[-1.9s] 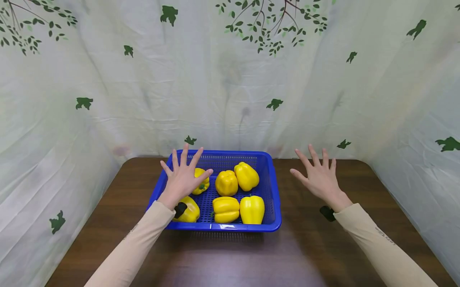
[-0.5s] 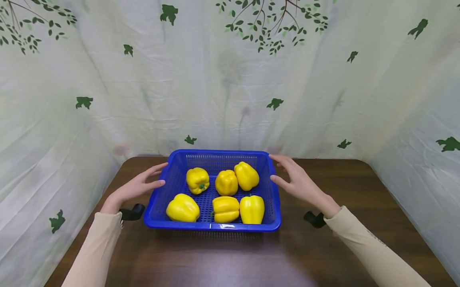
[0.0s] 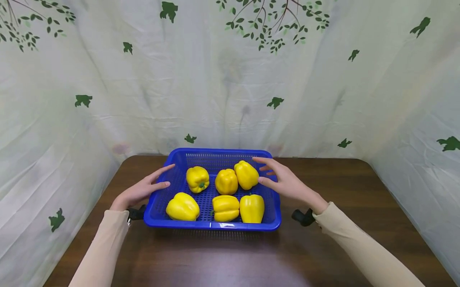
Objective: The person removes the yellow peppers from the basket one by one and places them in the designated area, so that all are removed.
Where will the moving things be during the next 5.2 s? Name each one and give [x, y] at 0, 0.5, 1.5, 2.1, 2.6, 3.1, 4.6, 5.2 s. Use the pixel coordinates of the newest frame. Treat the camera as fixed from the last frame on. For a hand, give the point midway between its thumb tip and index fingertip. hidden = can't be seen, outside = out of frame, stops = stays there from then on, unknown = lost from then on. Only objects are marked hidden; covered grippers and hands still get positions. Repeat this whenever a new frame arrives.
yellow bell pepper: [226, 208] [226, 208] [226, 208] [226, 208] [226, 208] [225, 208] [217, 203] [225, 188]
right hand: [249, 170] [237, 169] [220, 172] [215, 179] [213, 193] [213, 201] [208, 196] [219, 181]

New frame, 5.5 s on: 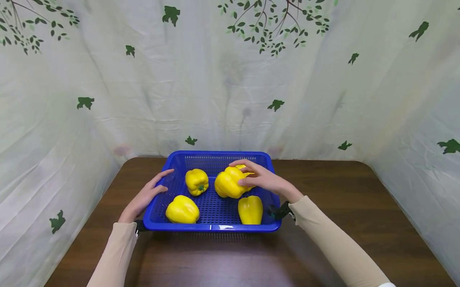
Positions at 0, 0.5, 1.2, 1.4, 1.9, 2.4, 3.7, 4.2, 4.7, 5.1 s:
yellow bell pepper: [231, 183] [245, 178] [266, 173] [274, 171] [285, 170] [289, 173] [291, 181] stops
right hand: [228, 174] [241, 169] [263, 164] [271, 163] [282, 162] [287, 165] [290, 174] [291, 174] [296, 172] [300, 169]

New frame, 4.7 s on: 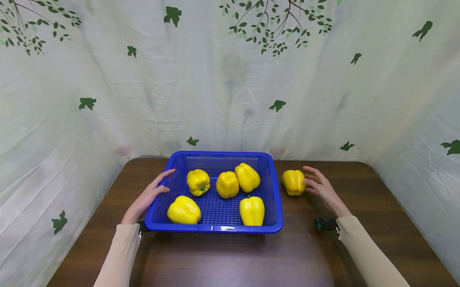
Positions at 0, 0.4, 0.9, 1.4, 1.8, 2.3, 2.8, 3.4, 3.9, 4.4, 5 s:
yellow bell pepper: [252, 211] [252, 211] [252, 211] [252, 211] [252, 211] [252, 211] [249, 210] [247, 211] [246, 211] [244, 211] [238, 211]
right hand: [297, 173] [302, 170] [294, 169] [278, 172] [267, 174] [250, 184] [239, 192] [239, 197] [238, 202] [237, 207] [234, 205]

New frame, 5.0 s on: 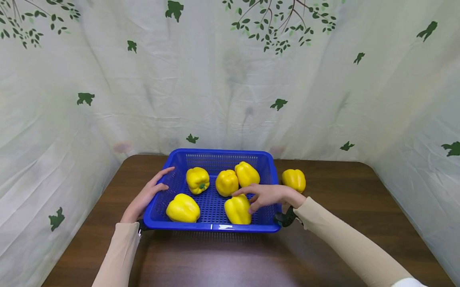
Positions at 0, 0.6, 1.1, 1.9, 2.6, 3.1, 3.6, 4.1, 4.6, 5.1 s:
yellow bell pepper: [238, 210] [237, 209] [234, 210] [238, 199] [253, 190] [262, 186] [273, 179] [289, 177] [300, 179] [311, 179]
right hand: [234, 204] [228, 204] [223, 206] [229, 192] [246, 181] [255, 176] [269, 169] [284, 167] [297, 170] [308, 170]

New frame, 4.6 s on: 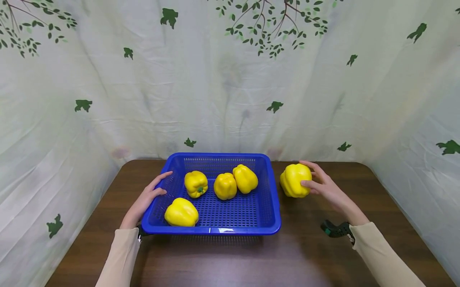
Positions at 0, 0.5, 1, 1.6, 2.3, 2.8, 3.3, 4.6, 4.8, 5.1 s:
yellow bell pepper: [297, 180] [308, 180] [314, 180] [317, 180] [316, 182] [314, 184] stops
right hand: [294, 172] [305, 171] [311, 171] [315, 172] [313, 174] [309, 175] [313, 174] [290, 165] [282, 163] [269, 161]

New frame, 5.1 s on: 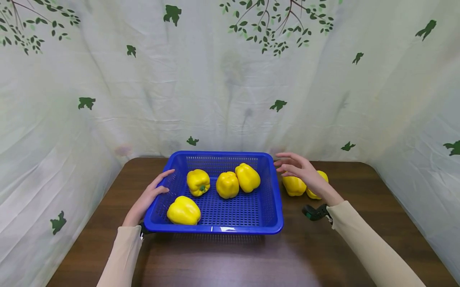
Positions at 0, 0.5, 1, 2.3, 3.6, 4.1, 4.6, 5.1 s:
yellow bell pepper: [184, 210] [184, 210] [184, 210] [184, 210] [184, 212] [187, 212] [194, 207] [203, 199]
right hand: [272, 160] [253, 160] [233, 165] [194, 190] [180, 207] [181, 206] [187, 202] [198, 193]

